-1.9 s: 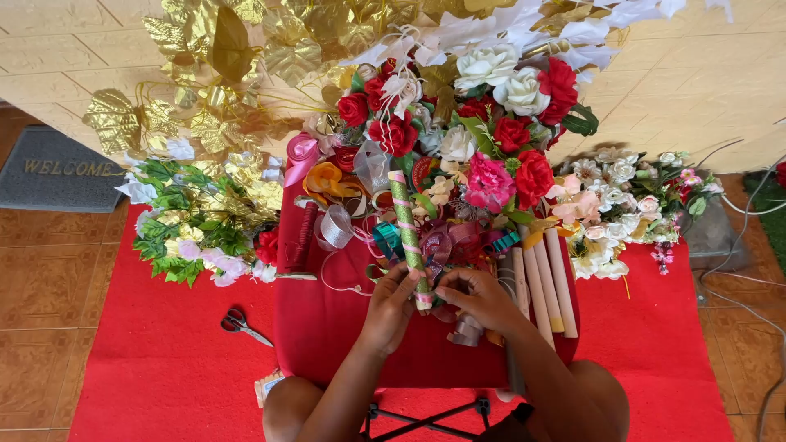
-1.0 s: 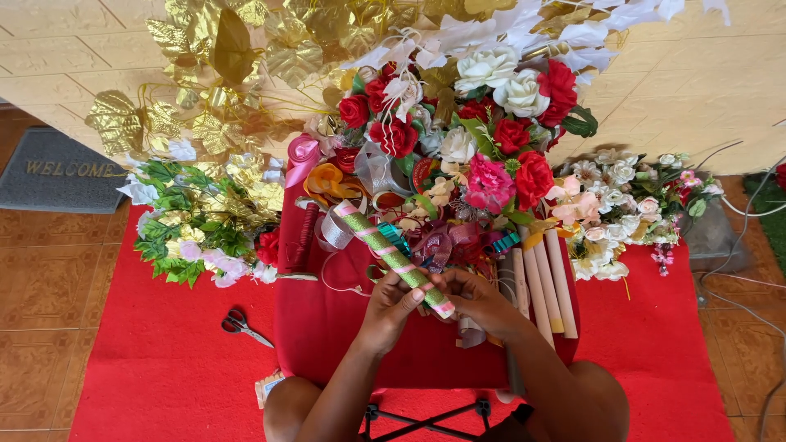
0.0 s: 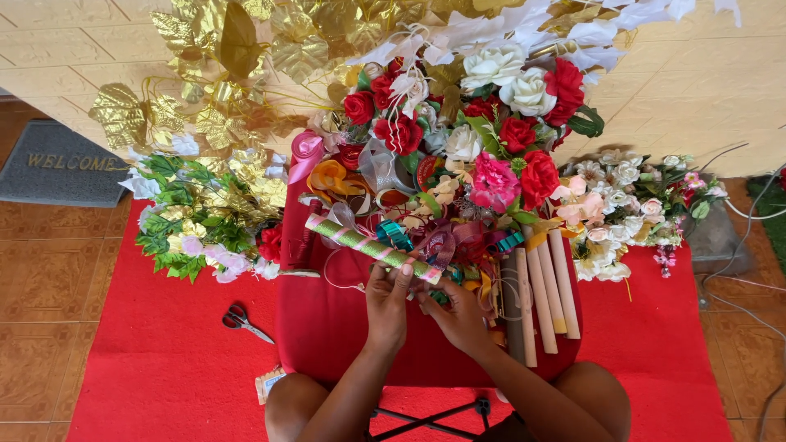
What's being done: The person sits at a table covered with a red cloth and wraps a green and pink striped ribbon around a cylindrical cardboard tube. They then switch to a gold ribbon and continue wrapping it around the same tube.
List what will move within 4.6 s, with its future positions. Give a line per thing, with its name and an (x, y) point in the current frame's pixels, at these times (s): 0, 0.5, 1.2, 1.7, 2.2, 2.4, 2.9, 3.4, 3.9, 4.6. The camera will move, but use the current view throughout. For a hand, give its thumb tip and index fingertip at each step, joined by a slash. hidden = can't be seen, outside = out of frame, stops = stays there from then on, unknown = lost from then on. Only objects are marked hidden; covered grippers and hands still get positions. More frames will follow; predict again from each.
green and pink ribbon-wrapped tube: (373, 249) (372, 255) (374, 258) (377, 259) (383, 260) (391, 257) (397, 257) (392, 257) (384, 256) (365, 259)
left hand: (409, 269)/(403, 255) (411, 269)/(402, 253) (415, 270)/(404, 252) (418, 273)/(408, 255) (421, 274)/(414, 267) (427, 277)/(422, 263) (429, 282)/(427, 263) (423, 279)/(423, 262) (416, 275)/(415, 257) (404, 265)/(395, 249)
right hand: (420, 296)/(415, 286) (420, 297)/(408, 299) (428, 292)/(414, 293) (443, 303)/(422, 296) (471, 312)/(448, 286) (489, 317)/(458, 283) (486, 278)/(467, 257) (460, 270)/(456, 258) (449, 272)/(440, 266) (425, 293)/(416, 288)

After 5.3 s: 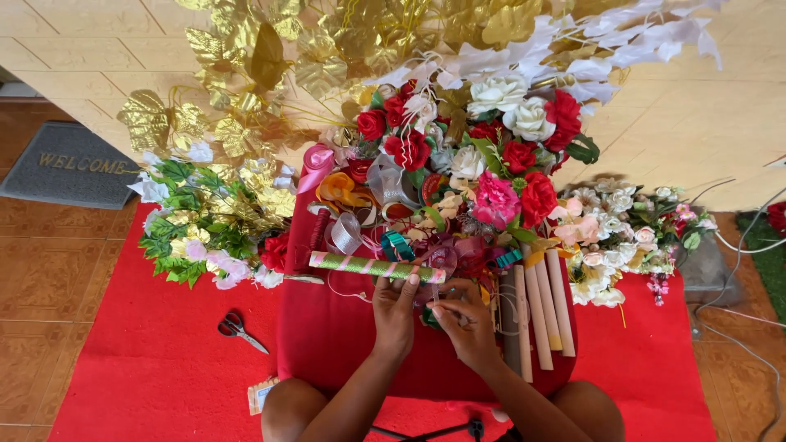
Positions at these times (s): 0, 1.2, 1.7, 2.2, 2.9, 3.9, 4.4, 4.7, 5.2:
green and pink ribbon-wrapped tube: (377, 268) (390, 268) (388, 273) (393, 279) (396, 285) (399, 300) (396, 283) (396, 279) (408, 273)
left hand: (415, 280)/(408, 266) (427, 280)/(421, 268) (431, 281)/(424, 268) (437, 283)/(436, 268) (442, 289)/(441, 282) (444, 308)/(442, 292) (434, 298)/(433, 282) (434, 291)/(435, 276) (439, 285)/(441, 281)
right hand: (437, 309)/(427, 301) (462, 300)/(447, 271) (458, 306)/(447, 267) (461, 301)/(451, 266) (461, 303)/(457, 275) (482, 296)/(461, 277) (468, 299)/(456, 277) (467, 292)/(454, 272) (476, 281)/(470, 270)

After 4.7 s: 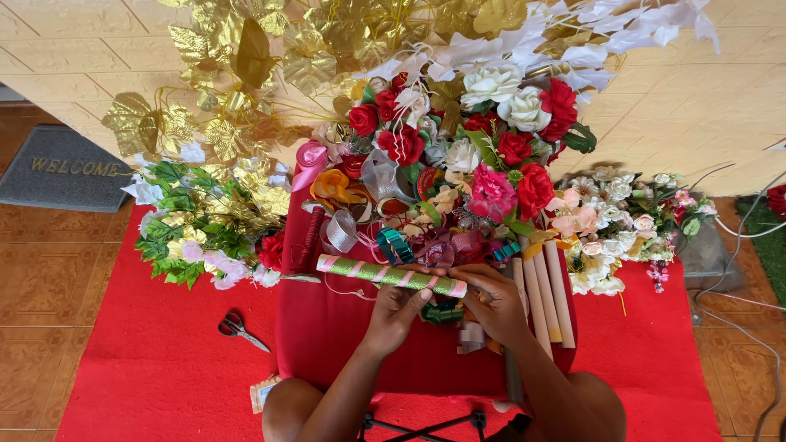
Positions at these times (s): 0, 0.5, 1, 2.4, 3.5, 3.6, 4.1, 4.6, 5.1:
left hand: (431, 288)/(431, 272) (435, 281)/(438, 277) (434, 279)/(436, 273) (426, 276)/(429, 270) (418, 275)/(421, 267) (418, 276)/(421, 268) (424, 275)/(428, 268) stops
right hand: (465, 287)/(451, 268) (473, 276)/(466, 265) (461, 289)/(453, 285) (450, 286)/(440, 279) (454, 298)/(442, 288) (449, 293)/(440, 286) (448, 288)/(445, 291) (448, 291)/(450, 297) (448, 284)/(444, 288)

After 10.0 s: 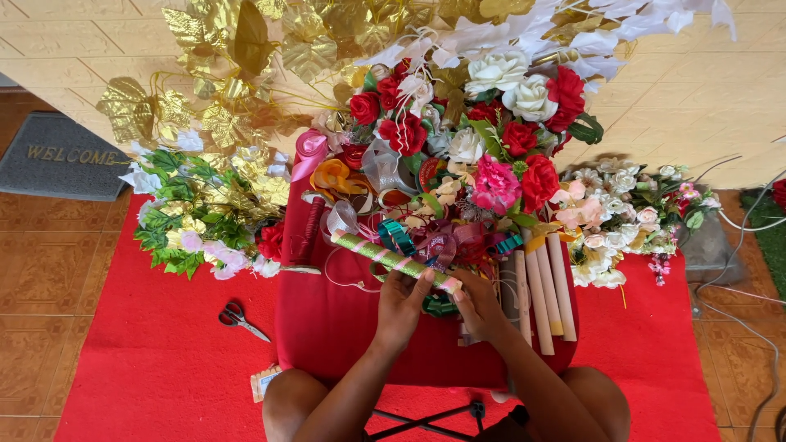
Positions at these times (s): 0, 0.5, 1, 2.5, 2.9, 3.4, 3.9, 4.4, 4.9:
green and pink ribbon-wrapped tube: (397, 262) (392, 257) (399, 311) (390, 334) (419, 342) (422, 345) (422, 349) (414, 356) (389, 347)
left hand: (429, 273)/(425, 265) (425, 272)/(421, 262) (424, 338)/(424, 331) (412, 367)/(402, 358) (428, 381)/(415, 364) (418, 367)/(416, 361) (412, 352)/(412, 343) (413, 347)/(416, 340) (388, 340)/(390, 332)
right hand: (458, 284)/(443, 293) (451, 287)/(440, 288) (458, 326)/(437, 304) (426, 352)/(410, 347) (423, 355)/(418, 334) (419, 352)/(417, 339) (425, 350)/(424, 332) (418, 360)/(418, 337) (421, 353)/(422, 345)

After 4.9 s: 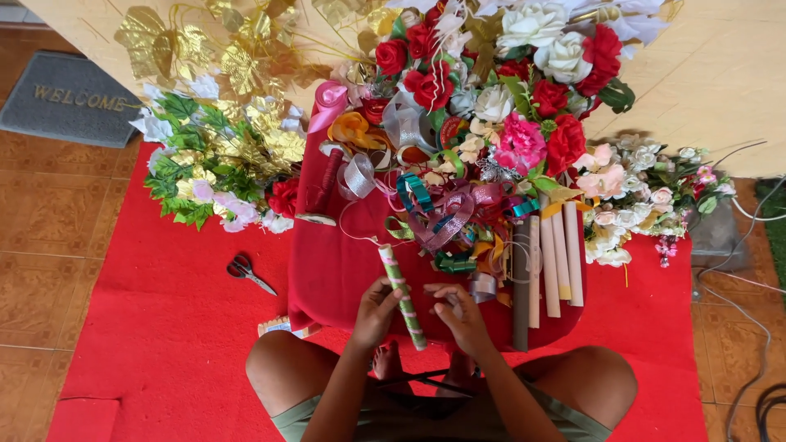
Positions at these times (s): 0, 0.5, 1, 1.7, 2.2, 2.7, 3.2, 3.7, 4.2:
green and pink ribbon-wrapped tube: (402, 297) (390, 289) (384, 293) (384, 294) (384, 293) (385, 294) (384, 295) (394, 296) (398, 299)
curled green-gold glitter ribbon: (399, 228) (394, 225) (396, 217) (426, 219) (425, 246) stops
short gold ribbon piece: hidden hidden hidden hidden hidden (483, 231) (504, 215) (445, 292) (457, 311)
left hand: (401, 290)/(403, 284) (382, 282)/(387, 272) (376, 286)/(380, 275) (377, 287)/(381, 277) (376, 285)/(380, 275) (376, 285)/(381, 274) (377, 286)/(381, 277) (394, 292)/(398, 285) (398, 292)/(406, 286)
right hand: (434, 304)/(435, 297) (404, 252)/(394, 246) (389, 223)/(389, 207) (435, 219)/(436, 206) (501, 229)/(500, 224) (478, 238)/(493, 232) (500, 227)/(503, 224) (447, 298)/(445, 305) (457, 321)/(473, 333)

